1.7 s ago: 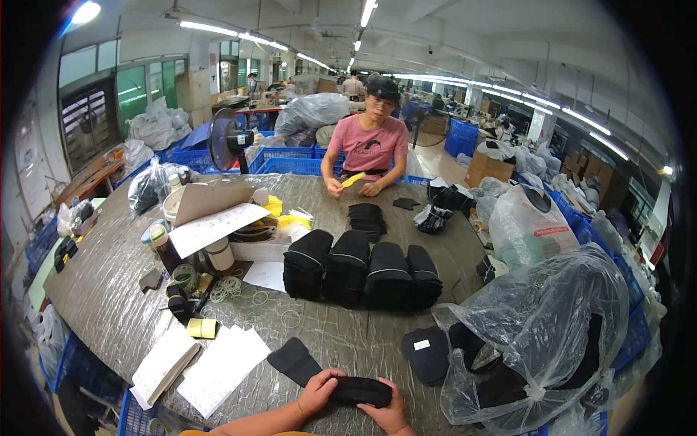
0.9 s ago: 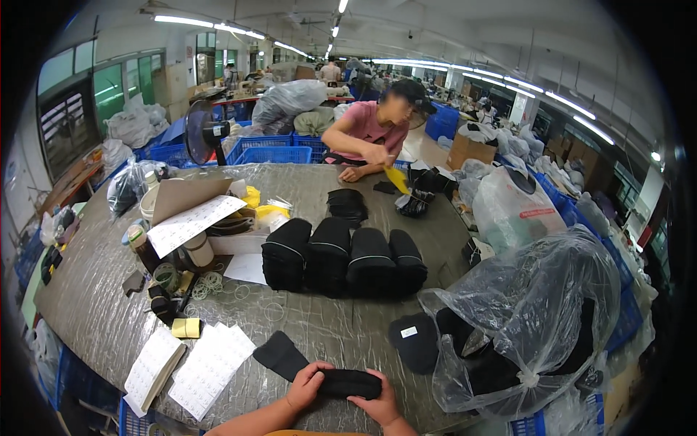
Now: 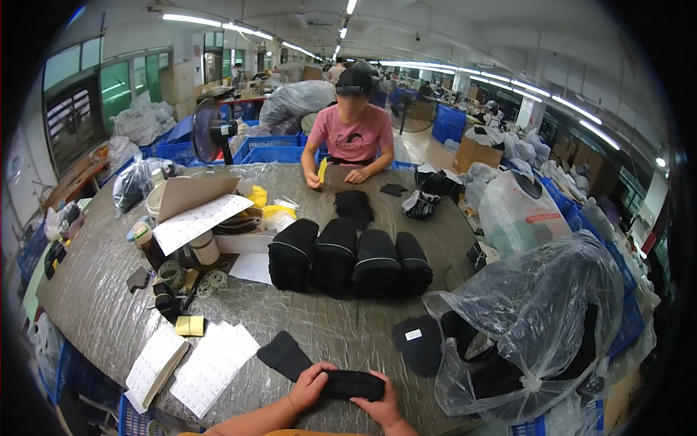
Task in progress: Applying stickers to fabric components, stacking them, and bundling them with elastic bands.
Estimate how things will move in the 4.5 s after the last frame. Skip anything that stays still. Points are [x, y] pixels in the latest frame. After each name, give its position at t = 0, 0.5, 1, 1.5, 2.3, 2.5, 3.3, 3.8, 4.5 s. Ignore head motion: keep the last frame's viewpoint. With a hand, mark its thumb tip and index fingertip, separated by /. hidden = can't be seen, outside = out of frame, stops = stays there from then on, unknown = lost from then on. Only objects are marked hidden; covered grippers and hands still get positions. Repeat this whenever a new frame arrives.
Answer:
stack of black fabric pieces: [353, 385] [353, 391] [354, 390] [353, 389] [352, 390] [352, 390] [364, 392] [328, 331] [333, 331]
stack of black fabric pieces: [418, 343] [418, 343] [418, 343] [418, 343] [418, 343] [418, 343] [418, 343] [411, 337] [396, 368]
left hand: [326, 376]/[334, 371] [324, 382]/[335, 380] [322, 383]/[334, 381] [322, 382]/[334, 380] [321, 382]/[334, 380] [321, 381]/[333, 379] [352, 408]/[357, 378] [319, 323]/[303, 303] [379, 379]/[369, 349]
right hand: [348, 401]/[370, 375] [352, 407]/[372, 383] [352, 409]/[371, 386] [348, 410]/[370, 385] [350, 408]/[369, 384] [350, 407]/[369, 383] [351, 404]/[369, 378] [408, 345]/[424, 328] [386, 379]/[423, 363]

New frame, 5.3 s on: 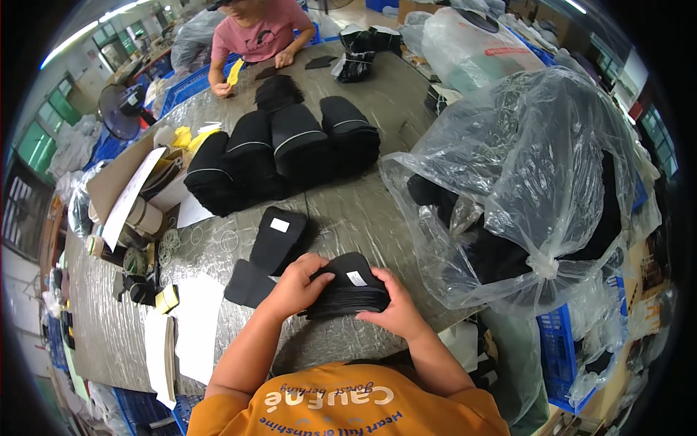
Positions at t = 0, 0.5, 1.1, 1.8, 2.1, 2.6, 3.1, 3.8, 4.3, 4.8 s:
stack of black fabric pieces: [280, 239] [280, 239] [284, 241] [331, 285] [334, 288] [316, 286] [324, 295] [321, 293] [327, 292] [322, 282]
stack of black fabric pieces: [347, 287] [353, 294] [328, 323] [334, 308] [336, 308] hidden hidden hidden hidden hidden
single black fabric piece with sticker: hidden hidden hidden hidden hidden [308, 288] [322, 295] [256, 274] [316, 280] hidden
left hand: [330, 280]/[332, 264] [342, 319]/[342, 272] [279, 253]/[256, 230] [324, 337]/[307, 264] [328, 332]/[311, 266] [300, 293]/[309, 273] [311, 299]/[289, 278] [258, 276]/[253, 280] [318, 304]/[318, 283] [329, 321]/[304, 252]
right hand: [356, 319]/[367, 271] [348, 315]/[365, 257] [343, 335]/[347, 311] [337, 323]/[354, 271] [340, 340]/[345, 254] [357, 297]/[348, 254] [329, 296]/[339, 273] [328, 295]/[339, 272] [328, 298]/[343, 275] [345, 306]/[327, 241]

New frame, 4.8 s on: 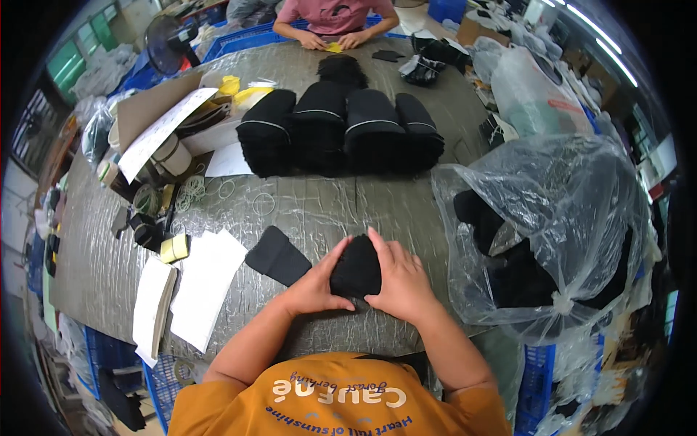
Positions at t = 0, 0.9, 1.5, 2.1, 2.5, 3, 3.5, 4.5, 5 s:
stack of black fabric pieces: [356, 269] [376, 269] [368, 272] [378, 289] [387, 268] [384, 278] [374, 259] [369, 262] [377, 276]
white elastic band: [265, 204] [265, 204] [284, 228] [319, 269] [371, 263] [380, 259] [383, 259] [374, 252] [376, 266]
left hand: [350, 309]/[344, 235] [373, 307]/[363, 229] [310, 235]/[309, 233] [288, 251]/[318, 241] [338, 305]/[344, 276] [327, 259]/[326, 256] [370, 271]/[365, 267] [356, 270]/[351, 272] [331, 277]/[331, 270]
right hand: [369, 298]/[373, 230] [371, 295]/[394, 242] [392, 285]/[374, 244] [397, 305]/[385, 249] [385, 265]/[392, 235] [401, 267]/[378, 260] [367, 291]/[389, 238] [363, 283]/[384, 240] [373, 281]/[393, 241]

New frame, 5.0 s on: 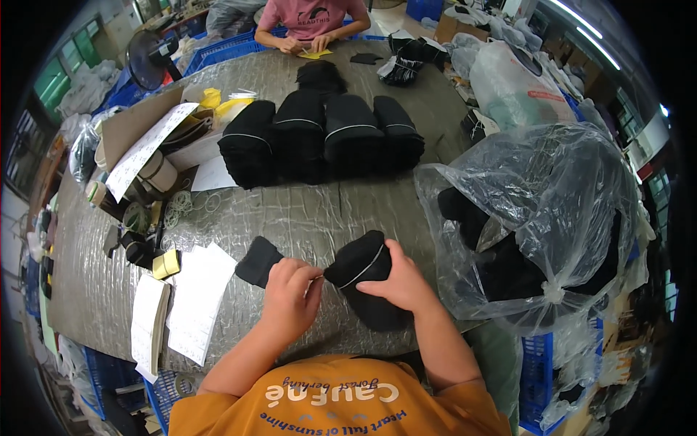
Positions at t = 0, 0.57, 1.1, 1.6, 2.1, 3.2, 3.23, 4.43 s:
stack of black fabric pieces: [367, 279] [372, 304] [373, 303] [341, 291] [340, 279] [350, 268] stops
white elastic band: [365, 269] [367, 286] [371, 279] [337, 296] [370, 278] [366, 290] [367, 290] [367, 284]
left hand: [320, 284]/[320, 277] [336, 305]/[329, 305] [307, 285]/[302, 270] [339, 312]/[313, 239] [312, 281]/[310, 240] [346, 313]/[339, 308] [346, 315]/[339, 310] [349, 304]/[344, 301]
right hand: [363, 284]/[381, 243] [387, 287]/[363, 287] [391, 289]/[366, 286] [368, 308]/[390, 242] [368, 272]/[360, 262] [373, 267]/[372, 267] [373, 268]/[374, 267] [388, 263]/[362, 268]

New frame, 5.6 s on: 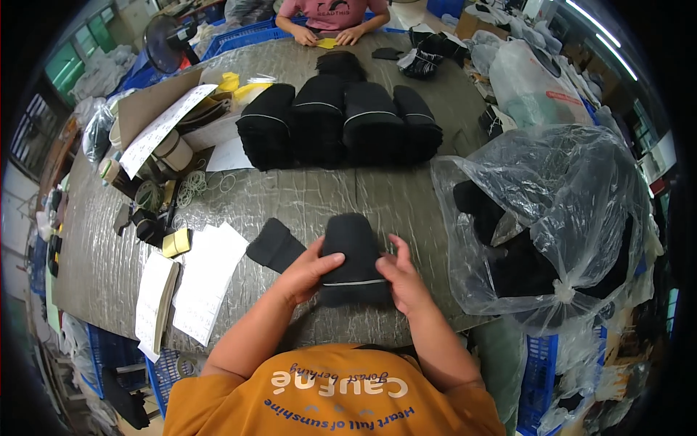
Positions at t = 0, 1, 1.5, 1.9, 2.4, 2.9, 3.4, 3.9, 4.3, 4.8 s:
stack of black fabric pieces: [352, 262] [214, 158] [227, 152] [202, 167] [251, 226] [215, 163] [242, 147] [237, 152] stops
thin pile of dark fabric pieces: [276, 246] [276, 246] [276, 246] [276, 246] [281, 251] [286, 255] [294, 253] [307, 263] [315, 267] [315, 263]
white elastic band: [354, 283] [218, 166] [227, 163] [194, 188] [250, 192] [220, 143] [247, 130] hidden hidden hidden
left hand: [343, 255]/[337, 235] [203, 148]/[211, 156] [220, 142]/[226, 151] [209, 160]/[215, 145] [224, 206]/[215, 168] [221, 162]/[213, 162] [229, 163]/[223, 163] [293, 246]/[283, 222] [307, 246]/[302, 219] [287, 257]/[279, 230]
right hand: [373, 260]/[387, 238] [601, 385]/[633, 345] [571, 354]/[617, 314] [569, 320]/[579, 241] [259, 235]/[275, 201] [275, 240]/[281, 215] [305, 270]/[311, 244] [405, 251]/[418, 237] [574, 250]/[593, 229] [547, 256]/[565, 226]

